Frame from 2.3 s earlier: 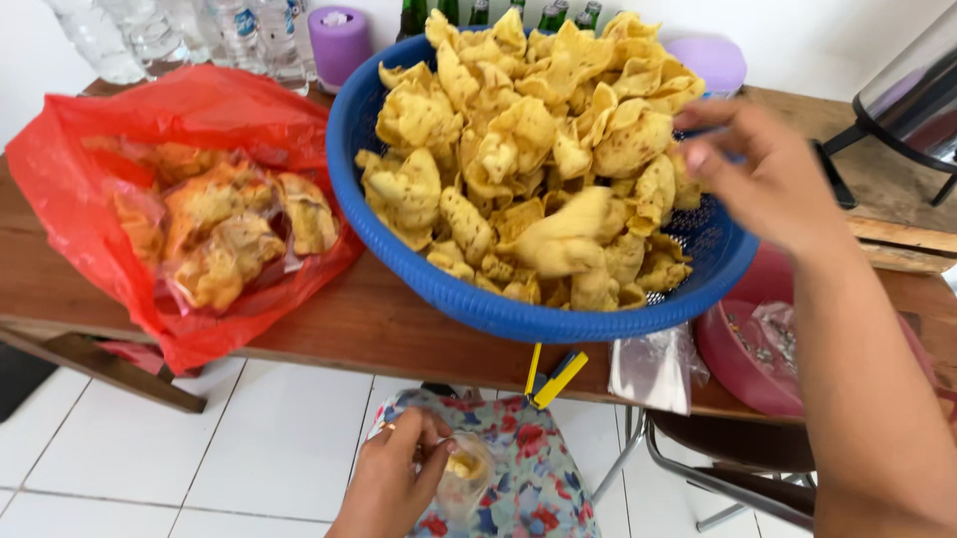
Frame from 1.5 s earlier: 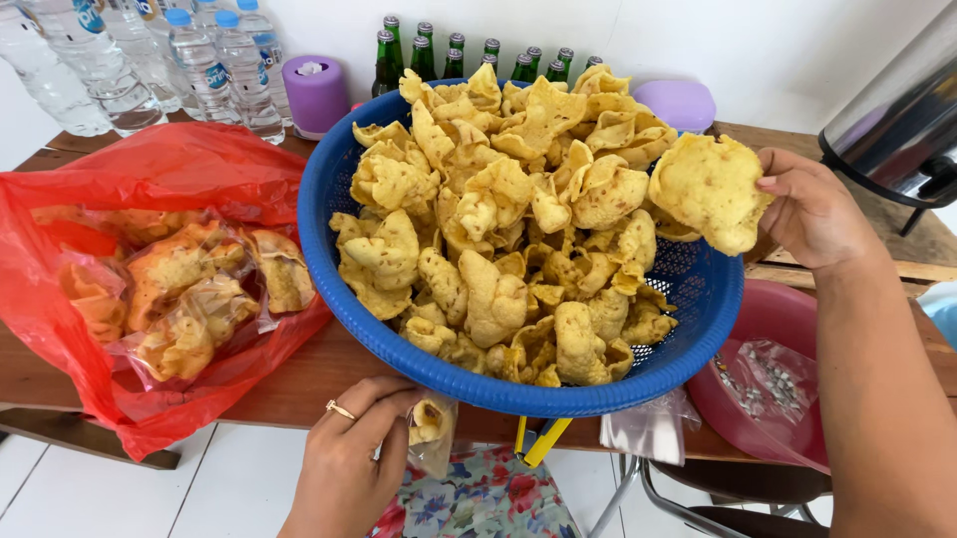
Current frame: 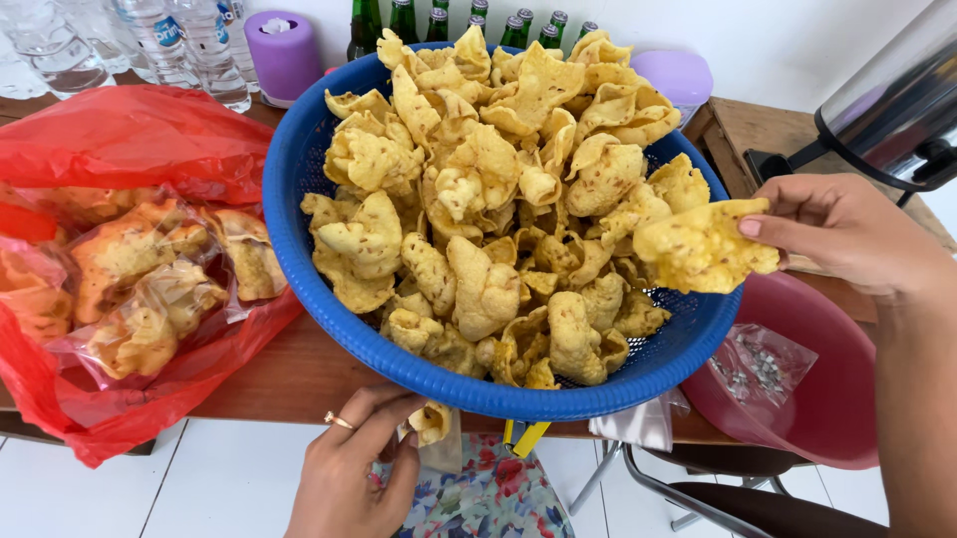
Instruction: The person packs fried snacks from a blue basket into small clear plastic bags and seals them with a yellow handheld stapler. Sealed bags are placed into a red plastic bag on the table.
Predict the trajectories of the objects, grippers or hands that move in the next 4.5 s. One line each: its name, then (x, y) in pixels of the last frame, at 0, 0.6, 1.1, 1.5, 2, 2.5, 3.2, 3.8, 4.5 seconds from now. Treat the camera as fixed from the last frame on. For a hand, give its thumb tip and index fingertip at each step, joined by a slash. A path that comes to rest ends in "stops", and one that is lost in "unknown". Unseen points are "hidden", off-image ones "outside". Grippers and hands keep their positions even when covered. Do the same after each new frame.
small clear plastic snack bag: (434, 432) (461, 432) (480, 535) outside outside outside outside outside outside
large flat yellow fried cracker: (703, 247) (677, 410) (537, 477) outside outside (486, 518) (486, 505) (485, 529) outside
left hand: (408, 441)/(423, 399) (462, 461)/(463, 398) (471, 537)/(488, 473) outside outside/(500, 510) (454, 510)/(469, 473) outside/(469, 526) outside outside
right hand: (747, 229)/(748, 238) (746, 425)/(742, 367) outside/(582, 499) outside outside (526, 530)/(522, 513) (508, 500)/(517, 509) (511, 530)/(512, 517) outside

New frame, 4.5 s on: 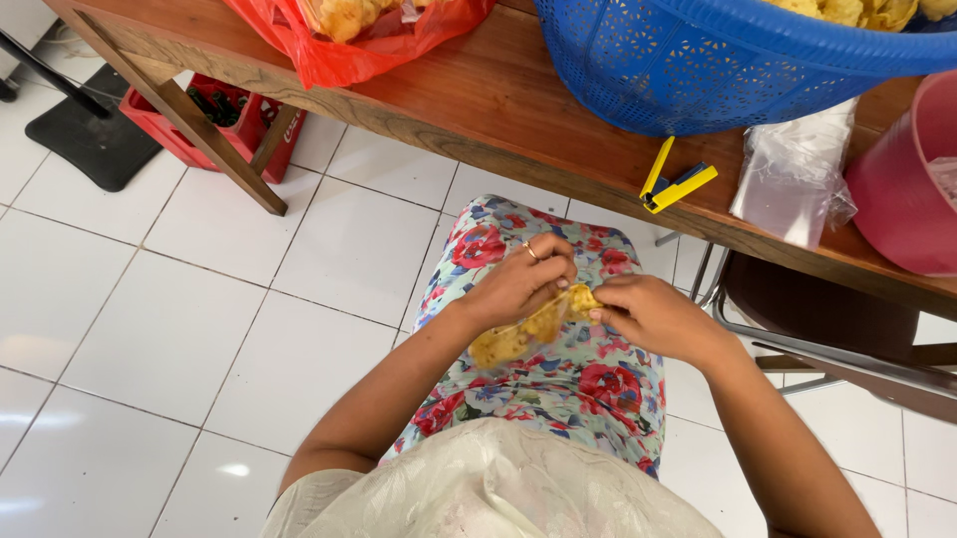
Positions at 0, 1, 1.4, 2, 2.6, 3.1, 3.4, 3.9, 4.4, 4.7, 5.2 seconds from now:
small clear plastic snack bag: (519, 335) (533, 318) (546, 318) (549, 336) (548, 337) (570, 330) (566, 336) (558, 343) (547, 352) stops
large flat yellow fried cracker: (568, 306) (556, 272) (568, 285) (568, 310) (573, 323) (604, 312) (604, 314) (582, 327) (569, 327) stops
left hand: (565, 283)/(564, 279) (559, 248)/(564, 228) (567, 258)/(573, 248) (564, 293)/(579, 275) (584, 296)/(585, 288) (542, 375)/(537, 336) (539, 383)/(526, 347) (543, 388)/(555, 339) (546, 316)/(559, 310) (549, 302)/(550, 302) (558, 296)/(562, 299)
right hand: (590, 317)/(606, 312) (590, 287)/(599, 261) (578, 294)/(591, 273) (590, 313)/(596, 307) (591, 337)/(608, 330) (613, 322)/(633, 329) (607, 330)/(626, 334) (600, 365)/(593, 356) (588, 365)/(585, 339) (584, 359)/(580, 332) (595, 358)/(588, 329)

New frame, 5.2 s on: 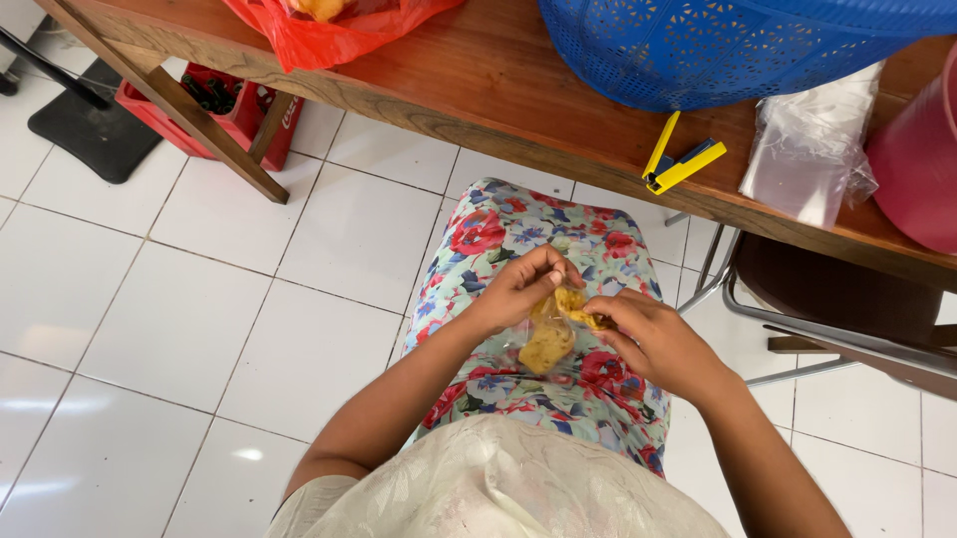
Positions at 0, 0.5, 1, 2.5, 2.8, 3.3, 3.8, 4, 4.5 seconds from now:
small clear plastic snack bag: (547, 332) (551, 337) (548, 344) (553, 344) (549, 342) (544, 345) (538, 336) (534, 326) (525, 319)
large flat yellow fried cracker: (573, 306) (573, 294) (569, 307) (588, 315) (592, 323) (588, 326) (591, 295) (623, 256) (588, 250)
left hand: (559, 275)/(564, 278) (559, 298)/(566, 279) (556, 313)/(565, 288) (564, 296)/(578, 272) (546, 373)/(565, 332) (553, 315)/(567, 311) (547, 282)/(566, 295) (545, 277)/(563, 251) (529, 275)/(541, 270)
right hand: (598, 338)/(590, 308) (595, 306)/(586, 278) (568, 327)/(571, 293) (583, 325)/(580, 305) (574, 329)/(576, 307) (590, 343)/(566, 325) (578, 321)/(568, 303) (607, 255)/(604, 234) (607, 252)/(604, 243)

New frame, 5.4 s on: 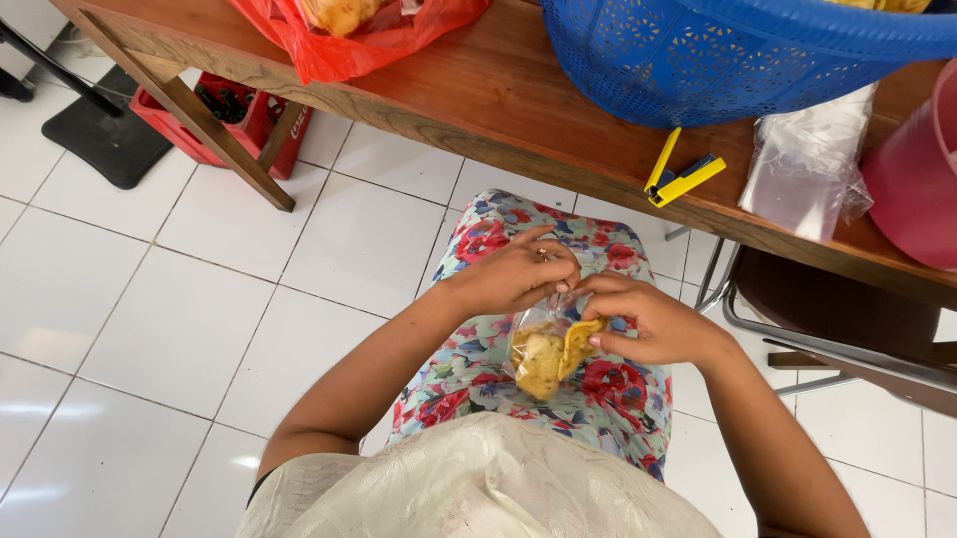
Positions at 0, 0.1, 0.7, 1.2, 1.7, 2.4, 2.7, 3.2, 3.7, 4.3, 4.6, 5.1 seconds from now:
small clear plastic snack bag: (541, 348) (551, 343) (595, 274) (630, 230) (612, 215) (612, 235) (634, 239) (618, 241) (557, 286) (547, 301) (547, 320) (544, 306)
large flat yellow fried cracker: (579, 344) (587, 340) (649, 293) (698, 257) (839, 74) (656, 178) (648, 222) (630, 238) (563, 279) (557, 299) (557, 310) (551, 300)
left hand: (564, 293)/(567, 285) (567, 290)/(565, 280) (566, 328)/(613, 268) (599, 286)/(642, 233) (588, 249)/(614, 184) (586, 269)/(619, 204) (587, 287)/(625, 224) (562, 293)/(604, 233) (506, 286)/(587, 291) (553, 264)/(572, 250) (553, 262)/(568, 266) (536, 240)/(565, 249)
right hand: (595, 343)/(589, 329) (605, 343)/(601, 329) (677, 294)/(666, 278) (725, 254)/(736, 239) (887, 97)/(900, 38) (696, 173)/(658, 160) (668, 201)/(632, 201) (653, 173)/(651, 160) (655, 269)/(592, 220) (575, 269)/(585, 269) (571, 269)/(580, 260) (587, 276)/(593, 279)

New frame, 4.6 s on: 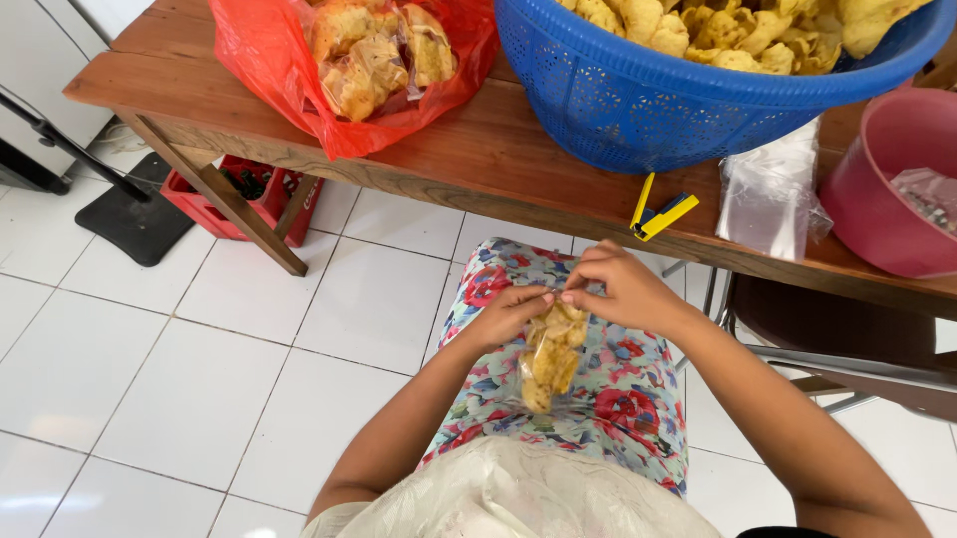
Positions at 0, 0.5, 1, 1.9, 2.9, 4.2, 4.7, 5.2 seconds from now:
small clear plastic snack bag: (550, 351) (546, 338) (563, 331) (566, 343) (579, 378) (570, 383) (556, 381) (546, 362)
large flat yellow fried cracker: (558, 341) (552, 332) (565, 321) (571, 326) (586, 359) (580, 368) (559, 362) (559, 348)
left hand: (551, 298)/(565, 300) (533, 279)/(560, 285) (521, 259)/(572, 267) (552, 300)/(555, 295) (580, 400)/(585, 362) (561, 413)/(584, 387) (551, 341)/(571, 341) (548, 317)/(553, 324)
right hand: (567, 302)/(574, 293) (582, 308)/(588, 310) (595, 285)/(602, 277) (599, 310)/(588, 299) (603, 336)/(595, 333) (595, 355)/(586, 341) (567, 359)/(561, 340) (588, 348)/(583, 336)

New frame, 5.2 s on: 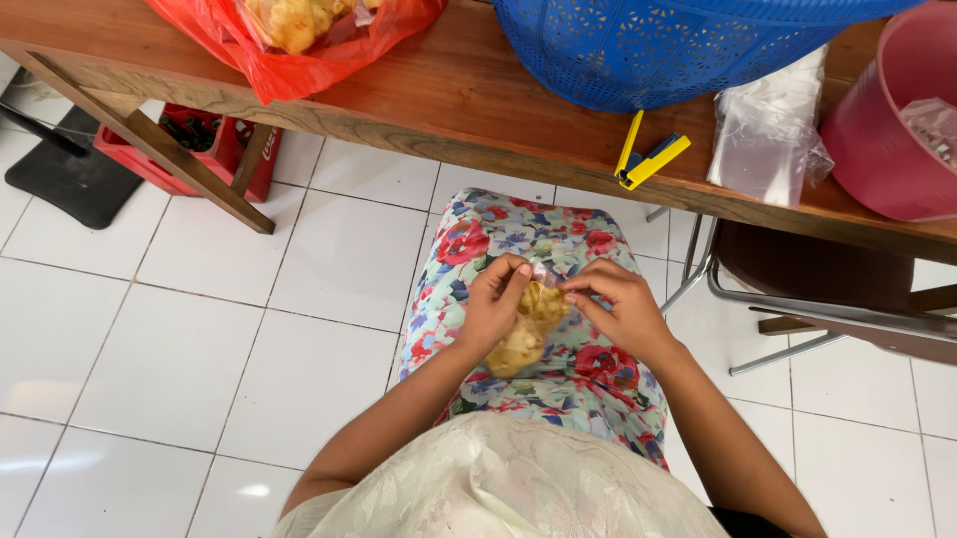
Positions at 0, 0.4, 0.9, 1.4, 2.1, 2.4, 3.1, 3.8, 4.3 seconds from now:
small clear plastic snack bag: (528, 318) (532, 308) (537, 316) (525, 319) (540, 319) (541, 317) (550, 312) (544, 316) (583, 299)
large flat yellow fried cracker: (541, 303) (545, 290) (545, 301) (534, 302) (548, 304) (551, 300) (553, 291) (548, 300) (591, 285)
left hand: (528, 270)/(535, 277) (514, 254)/(523, 264) (529, 257)/(537, 263) (513, 256)/(519, 266) (539, 273)/(540, 273) (553, 263)/(551, 265) (533, 264)/(541, 256) (528, 261)/(534, 255) (582, 274)/(594, 227)
right hand: (571, 302)/(566, 289) (578, 278)/(575, 270) (564, 291)/(557, 277) (556, 290)/(553, 277) (573, 284)/(581, 283) (568, 264)/(564, 266) (590, 268)/(583, 253) (592, 282)/(595, 258) (602, 239)/(608, 243)

